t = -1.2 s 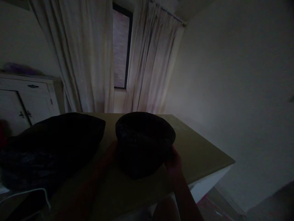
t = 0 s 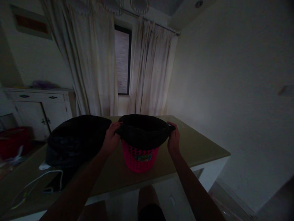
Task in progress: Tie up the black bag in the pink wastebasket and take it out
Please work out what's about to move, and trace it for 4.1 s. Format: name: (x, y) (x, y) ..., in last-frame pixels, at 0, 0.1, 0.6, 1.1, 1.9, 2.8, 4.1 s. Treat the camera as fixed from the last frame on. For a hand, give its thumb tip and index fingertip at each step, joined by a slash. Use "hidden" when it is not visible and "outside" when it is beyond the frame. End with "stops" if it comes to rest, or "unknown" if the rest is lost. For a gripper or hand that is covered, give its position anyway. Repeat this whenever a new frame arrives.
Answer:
black plastic bag: (143, 130) (144, 129) (145, 129) (142, 130) (143, 120) (145, 126) (152, 124)
left hand: (121, 129)/(125, 129) (122, 128)/(125, 130) (127, 133)/(135, 123) (133, 133)/(130, 140) (137, 136)/(141, 130) (137, 101)/(136, 98) (139, 122)/(140, 120)
right hand: (172, 126)/(167, 123) (172, 124)/(167, 120) (169, 119)/(159, 122) (161, 119)/(159, 127) (149, 71)/(134, 82) (145, 121)/(145, 99) (168, 108)/(166, 102)

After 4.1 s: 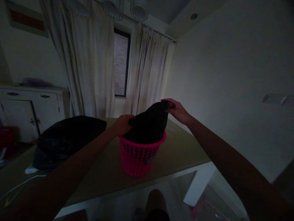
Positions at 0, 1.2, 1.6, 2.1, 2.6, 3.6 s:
black plastic bag: (148, 126) (141, 132) (141, 132) (143, 132) (142, 132) (141, 132)
left hand: (136, 124)/(136, 122) (141, 114)/(139, 118) (137, 113)/(138, 116) (140, 117)/(145, 112) (136, 109)/(135, 112) (135, 113)/(137, 115)
right hand: (164, 111)/(162, 104) (136, 119)/(135, 119) (134, 112)/(135, 120) (141, 116)/(139, 115) (138, 115)/(135, 117) (135, 116)/(135, 112)

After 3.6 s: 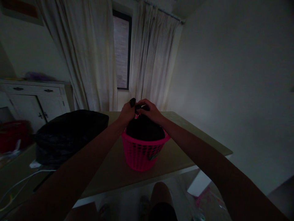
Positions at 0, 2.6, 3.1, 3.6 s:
black plastic bag: (144, 128) (206, 103) (200, 123) (187, 136)
black plastic bag: (69, 135) (72, 138) (84, 123) (107, 93)
left hand: (138, 107)/(140, 109) (95, 152)/(100, 152) unknown
right hand: (137, 110)/(138, 106) (223, 59)/(214, 60) (204, 93)/(204, 90) (189, 120)/(194, 121)

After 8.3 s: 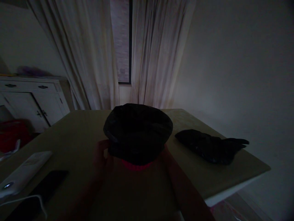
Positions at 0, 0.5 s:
left hand: (111, 149)/(110, 144) (115, 155)/(120, 147)

